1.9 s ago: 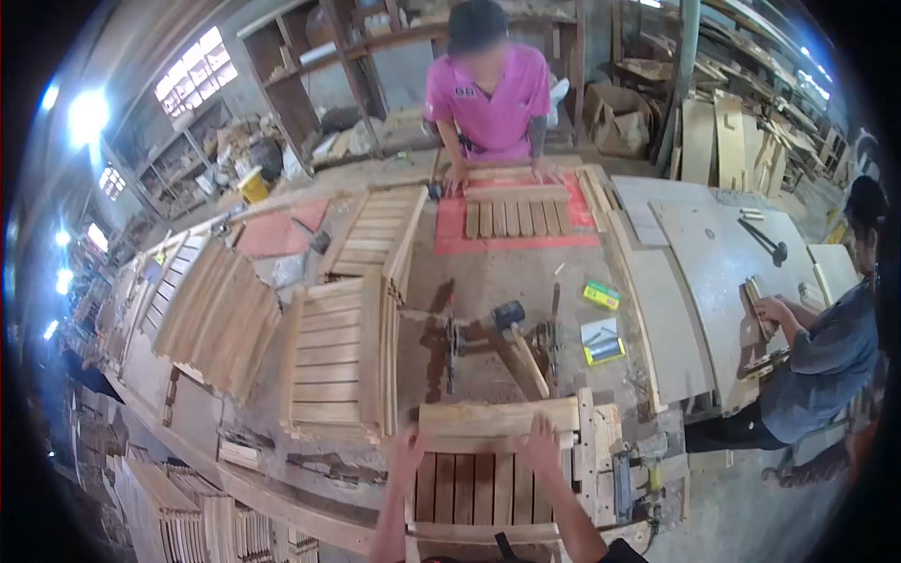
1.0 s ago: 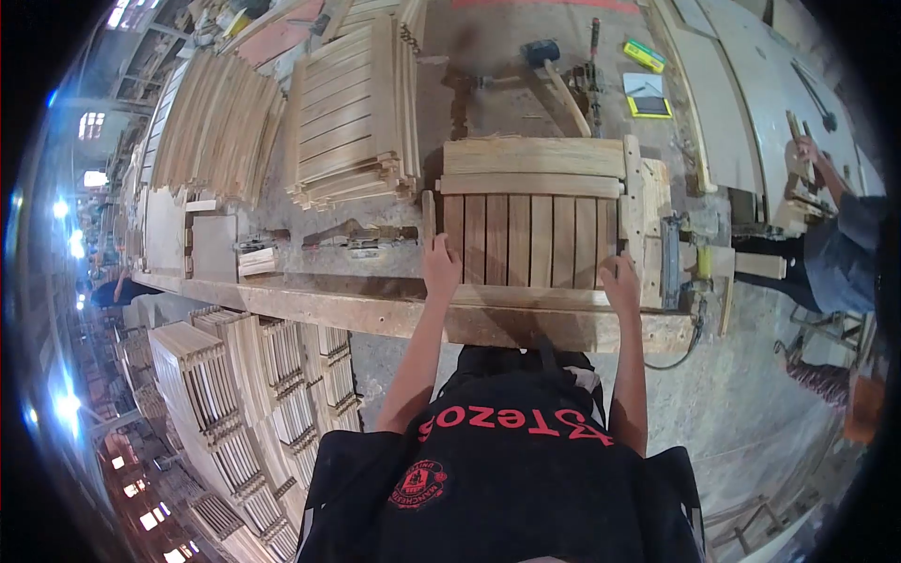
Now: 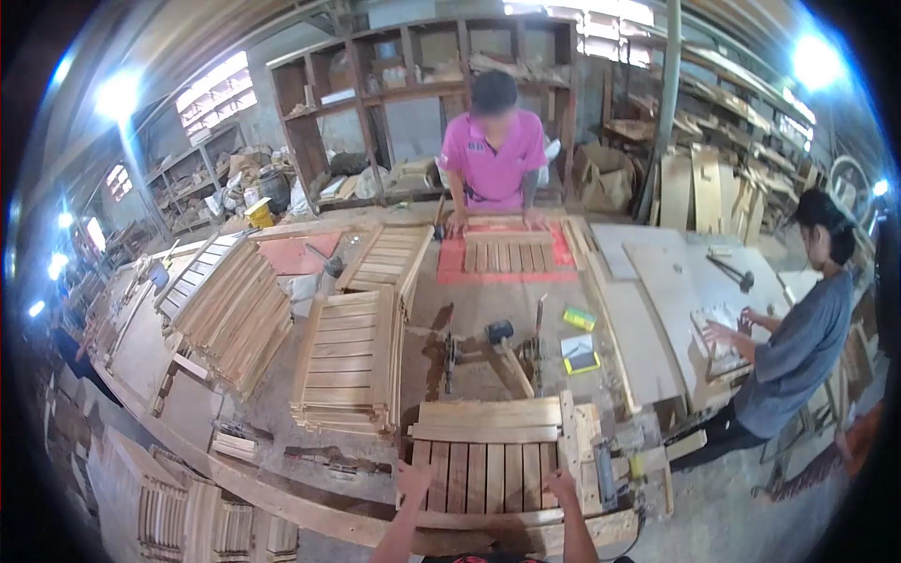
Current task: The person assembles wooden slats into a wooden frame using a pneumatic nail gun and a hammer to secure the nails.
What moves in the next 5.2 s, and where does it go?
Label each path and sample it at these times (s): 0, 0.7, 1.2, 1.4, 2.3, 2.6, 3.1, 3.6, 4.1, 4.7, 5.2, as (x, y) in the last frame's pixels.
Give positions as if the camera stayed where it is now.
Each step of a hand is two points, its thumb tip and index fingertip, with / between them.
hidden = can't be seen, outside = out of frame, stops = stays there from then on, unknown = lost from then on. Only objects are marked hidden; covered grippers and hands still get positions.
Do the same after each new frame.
slatted wooden panel: (486, 477) (328, 425) (207, 244) (213, 235) (199, 272) stops
slatted wooden panel: (346, 352) (346, 352) (346, 352) (346, 352) (346, 352) (346, 352) (346, 352) (338, 348) (390, 408) (480, 478) (480, 478)
left hand: (428, 464)/(399, 462) (266, 439)/(288, 438) (150, 286)/(163, 281) (170, 276)/(171, 278) (192, 296)/(185, 292) (194, 290)/(187, 289) (191, 296)/(183, 293) (288, 415)/(298, 418) (317, 450)/(326, 448) (422, 488)/(408, 484) (411, 496)/(403, 486)
right hand: (547, 476)/(553, 474) (438, 416)/(453, 394) (348, 427)/(356, 422) (364, 451)/(373, 447) (363, 468)/(375, 471) (353, 470)/(365, 470) (368, 389)/(377, 382) (362, 369)/(386, 368) (399, 502)/(408, 491) (510, 513)/(515, 508) (509, 510)/(513, 506)

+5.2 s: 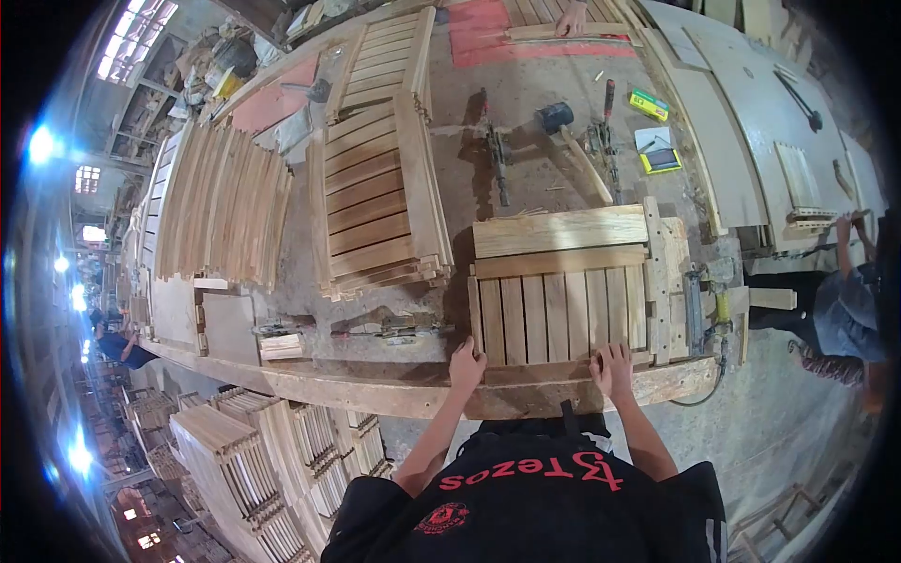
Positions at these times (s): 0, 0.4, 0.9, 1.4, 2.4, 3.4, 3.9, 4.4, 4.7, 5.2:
pneumatic nail gun: (707, 308) (707, 308) (707, 308) (707, 308) hidden (694, 302) (663, 288) (654, 294) (645, 293) (591, 290)
red-handled toggle clamp: (494, 148) (494, 148) (494, 148) (494, 148) (485, 176) (497, 162) stops
metal toggle clamp: (398, 334) (399, 332) (401, 330) (433, 270) hidden (420, 320) (418, 326) (413, 325) (404, 327) (392, 330)
left hand: (484, 353)/(472, 339) (343, 332)/(345, 340) (383, 331)/(390, 349) (515, 255)/(507, 259) (475, 171)/(477, 182) (433, 329)/(425, 331) (423, 315)/(424, 317) (418, 312)/(426, 319) (418, 311)/(424, 318) (414, 312)/(416, 316)
right hand: (597, 360)/(602, 355) (592, 358)/(599, 351) (597, 359)/(600, 349) (608, 296)/(613, 295) (615, 134)/(614, 148) (704, 295)/(706, 293) (658, 271)/(661, 282) (645, 280)/(649, 287) (639, 279)/(642, 286) (587, 277)/(593, 284)

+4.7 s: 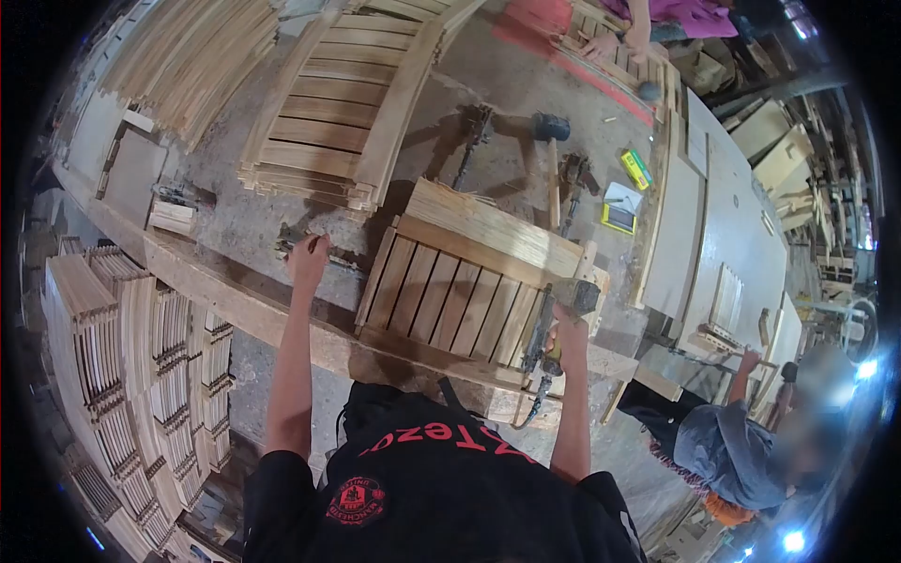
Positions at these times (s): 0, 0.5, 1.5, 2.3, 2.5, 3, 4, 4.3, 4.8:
pneumatic nail gun: (558, 324) (520, 298) (484, 276) (442, 268) (440, 321) (383, 365) (429, 380) (483, 396) (491, 397)
metal toggle clamp: (308, 249) (295, 247) (278, 249) (274, 248) (275, 249) (272, 249) (288, 261) (291, 257) (295, 260)
left hand: (326, 237)/(328, 247) (322, 237)/(322, 242) (320, 237)/(322, 240) (319, 234)/(322, 236) (338, 252)/(334, 257) (331, 243)/(325, 250) (331, 239)/(333, 243) stops
right hand: (556, 309)/(555, 316) (511, 283)/(513, 292) (468, 263)/(476, 270) (425, 264)/(431, 271) (424, 340)/(431, 337) (385, 384)/(386, 346) (431, 402)/(441, 376) (484, 414)/(496, 389) (491, 417)/(503, 391)

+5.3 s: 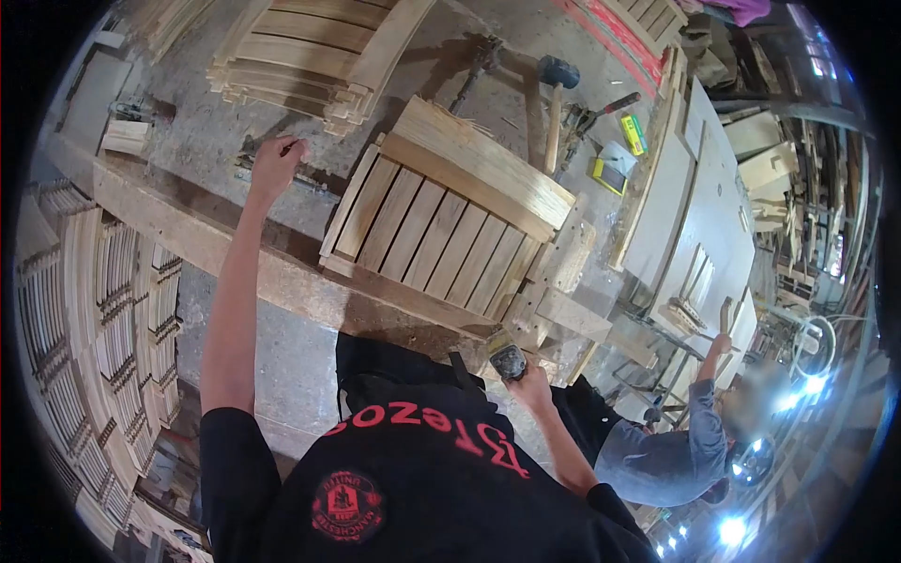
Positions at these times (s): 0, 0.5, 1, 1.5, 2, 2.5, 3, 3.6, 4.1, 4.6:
pneumatic nail gun: (507, 358) (518, 357) (559, 358) (563, 350) (541, 331) (506, 259) (529, 252) (530, 258) (574, 316) (580, 318)
left hand: (305, 141)/(305, 154) (302, 143)/(301, 154) (294, 144)/(299, 147) (304, 147)/(304, 149) (304, 145)/(303, 149) (311, 149)/(308, 153) (314, 144)/(307, 152) (312, 141)/(307, 151) (302, 145)/(302, 153) (305, 156)/(295, 173)
right hand: (503, 376)/(513, 355) (516, 375)/(523, 361) (574, 348)/(569, 351) (556, 346)/(558, 351) (550, 320)/(545, 328) (509, 243)/(502, 252) (529, 237)/(526, 246) (530, 244)/(528, 256) (578, 304)/(574, 311) (575, 266)/(565, 268)

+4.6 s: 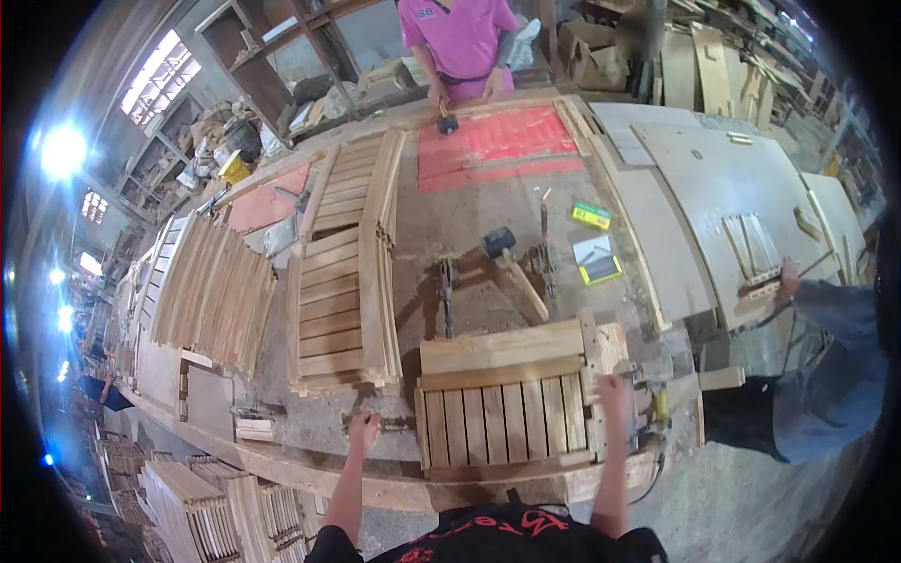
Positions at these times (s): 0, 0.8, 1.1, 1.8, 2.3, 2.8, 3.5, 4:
slatted wooden panel: (504, 422) (504, 422) (504, 422) (504, 421) (495, 420) (451, 428) (123, 317) (138, 297)
left hand: (377, 415)/(378, 427) (357, 459)/(337, 461) (421, 445)/(404, 434) (432, 450)/(413, 435) (444, 430)/(425, 421) (399, 447)/(401, 443) (118, 349)/(120, 350) (122, 329)/(116, 341)
right hand: (597, 375)/(596, 379) (480, 304)/(491, 309) (496, 363)/(513, 335) (508, 367)/(522, 335) (593, 427)/(608, 404) (574, 417)/(592, 400) (339, 409)/(355, 393) (334, 413)/(351, 401)

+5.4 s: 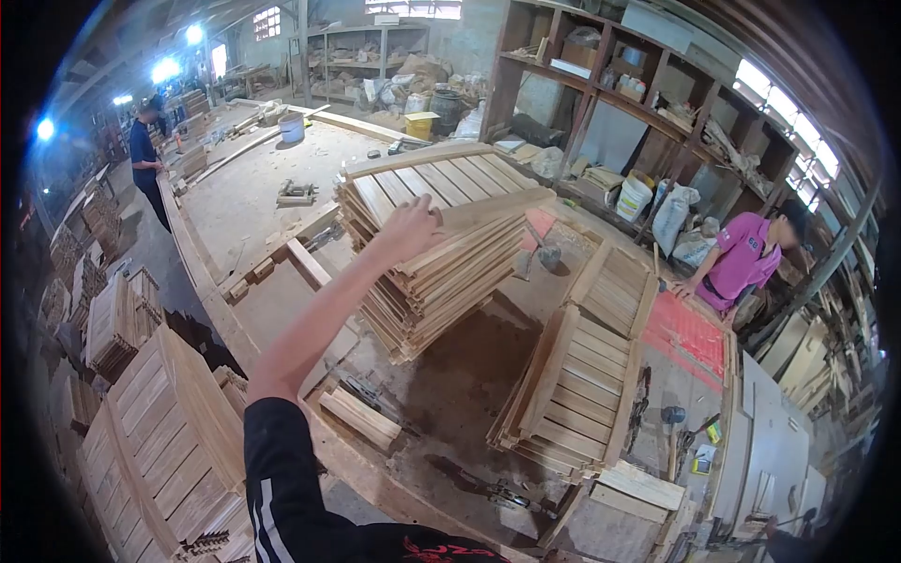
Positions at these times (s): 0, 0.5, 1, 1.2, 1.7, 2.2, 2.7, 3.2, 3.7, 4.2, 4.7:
slatted wooden panel: (577, 387) (577, 387) (577, 387) (577, 387) (577, 387) (575, 440) (569, 488) (594, 526) (597, 535) (597, 533) (606, 532)
left hand: (444, 239)/(432, 219) (447, 229)/(430, 216) (447, 226)/(432, 214) (446, 228)/(434, 213) (525, 482)/(530, 483) (577, 504)/(581, 496) (537, 523)/(527, 513) (599, 517)/(577, 513) (566, 537)/(558, 534) (547, 508)/(540, 506) (526, 478)/(516, 483)
right hand: (550, 529)/(560, 530) (554, 545)/(563, 548) (556, 549)/(564, 557) (559, 552)/(565, 556) (619, 449)/(631, 452) (614, 517)/(614, 517) outside/(625, 549) outside outside outside outside

